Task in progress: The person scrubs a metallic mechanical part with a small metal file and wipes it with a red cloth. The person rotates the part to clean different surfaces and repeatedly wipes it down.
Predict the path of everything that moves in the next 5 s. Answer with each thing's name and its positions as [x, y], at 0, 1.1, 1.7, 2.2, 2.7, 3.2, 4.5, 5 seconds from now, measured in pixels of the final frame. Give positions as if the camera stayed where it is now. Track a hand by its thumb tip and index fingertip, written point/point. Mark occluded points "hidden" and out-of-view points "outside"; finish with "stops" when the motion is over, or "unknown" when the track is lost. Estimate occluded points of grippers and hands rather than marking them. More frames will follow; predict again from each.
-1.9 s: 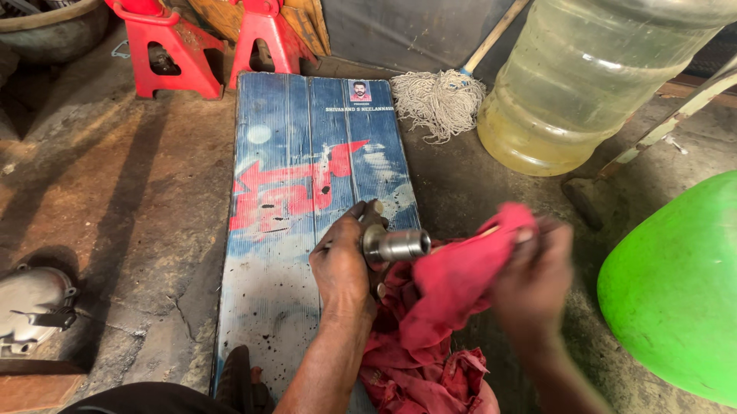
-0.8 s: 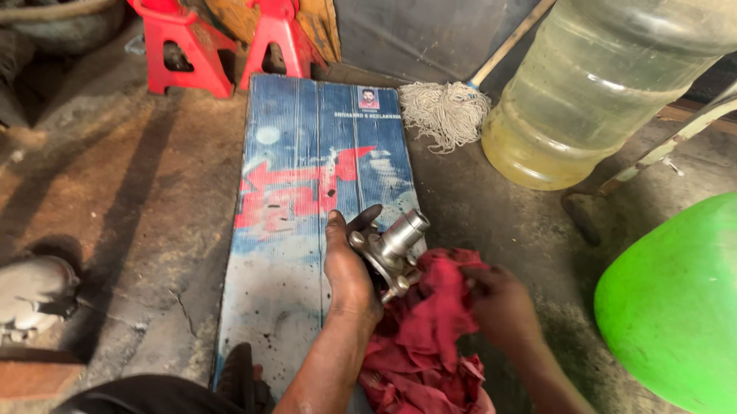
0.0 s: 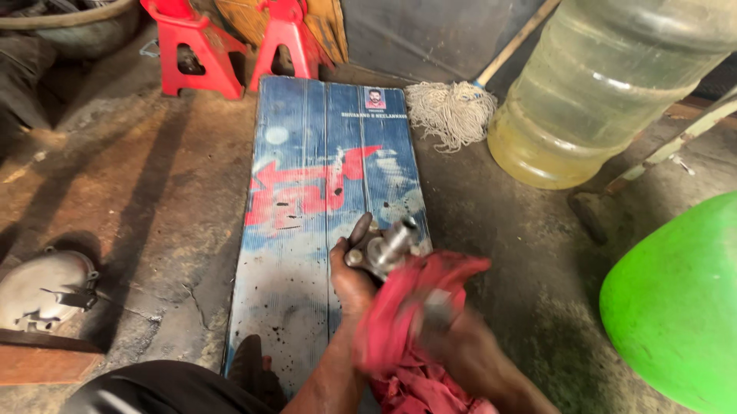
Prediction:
metal wheel hub with studs: [383, 252] [385, 245] [442, 259] [399, 246] [398, 244] [412, 255] [366, 235] [400, 246]
red cloth: [415, 328] [440, 340] [423, 358] [443, 330] [428, 313] [417, 339] [446, 319] [424, 328]
left hand: [340, 235]/[371, 209] [341, 227]/[374, 204] [423, 252]/[441, 255] [369, 230]/[413, 229] [372, 232]/[414, 234] [389, 233]/[399, 238] [332, 211]/[375, 196] [375, 214]/[411, 225]
right hand: [410, 324]/[401, 315] [460, 269]/[474, 273] [419, 300]/[417, 299] [491, 259]/[488, 250] [417, 318]/[415, 262] [432, 305]/[442, 258] [516, 253]/[543, 244] [441, 303]/[436, 267]

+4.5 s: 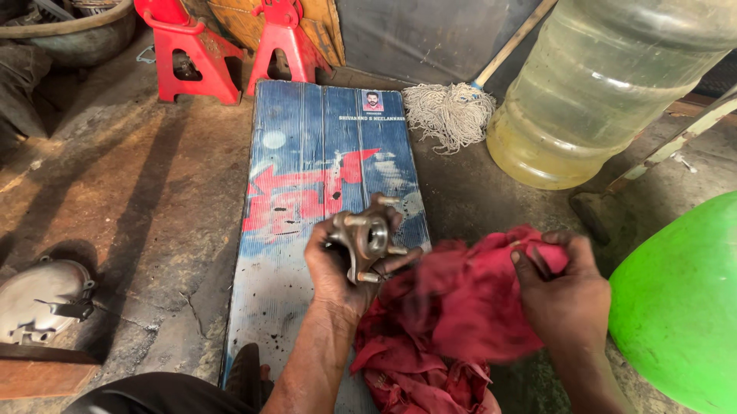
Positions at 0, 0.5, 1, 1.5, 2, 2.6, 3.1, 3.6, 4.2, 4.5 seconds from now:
metal wheel hub with studs: [367, 238] [403, 248] [410, 249] [411, 259] [398, 254] [402, 249] [404, 252] [414, 263] [399, 256] [404, 271]
red cloth: [449, 322] [426, 332] [434, 336] [426, 349] [423, 349] [441, 335] [429, 331] [459, 334] [431, 338] [428, 358]
left hand: [332, 214]/[375, 199] [376, 217]/[413, 228] [378, 222]/[419, 226] [387, 222]/[410, 236] [376, 225]/[404, 242] [375, 233]/[417, 230] [378, 230]/[420, 231] [389, 247]/[436, 241] [371, 236]/[409, 235] [369, 235]/[407, 235]
right hand: [519, 254]/[547, 246] [444, 306]/[438, 270] [434, 285]/[440, 263] [437, 303]/[440, 272] [437, 294]/[432, 260] [494, 271]/[501, 253] [426, 308]/[436, 266] [515, 257]/[521, 242] [452, 308]/[440, 254] [445, 303]/[440, 278]

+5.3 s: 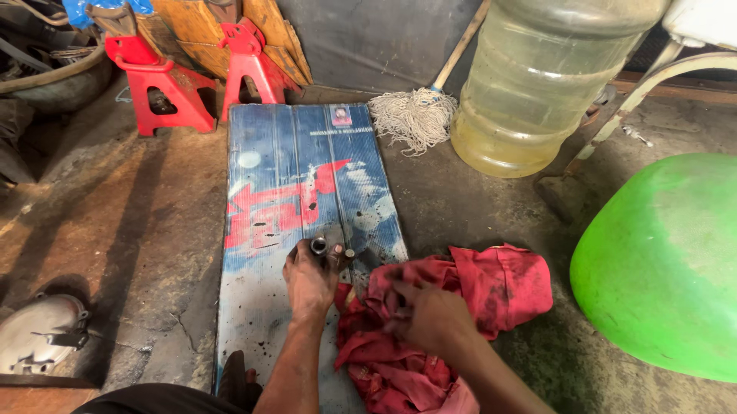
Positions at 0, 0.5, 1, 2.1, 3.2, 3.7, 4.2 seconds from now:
red cloth: [438, 316] [417, 299] [368, 320] [394, 303] [392, 295] [393, 343] [395, 342]
small flat metal file: hidden [485, 244] [477, 286] stops
left hand: [340, 246]/[312, 238] [382, 259]/[381, 258] [340, 262]/[308, 259] [403, 255]/[413, 248] [378, 235]/[385, 242] [413, 280]/[421, 280] [426, 284]/[429, 284]
right hand: [397, 323]/[398, 282] [471, 251]/[475, 254] [395, 340]/[394, 311] [418, 289]/[426, 259] [393, 302]/[385, 292] [419, 295]/[419, 263] [395, 337]/[404, 291]

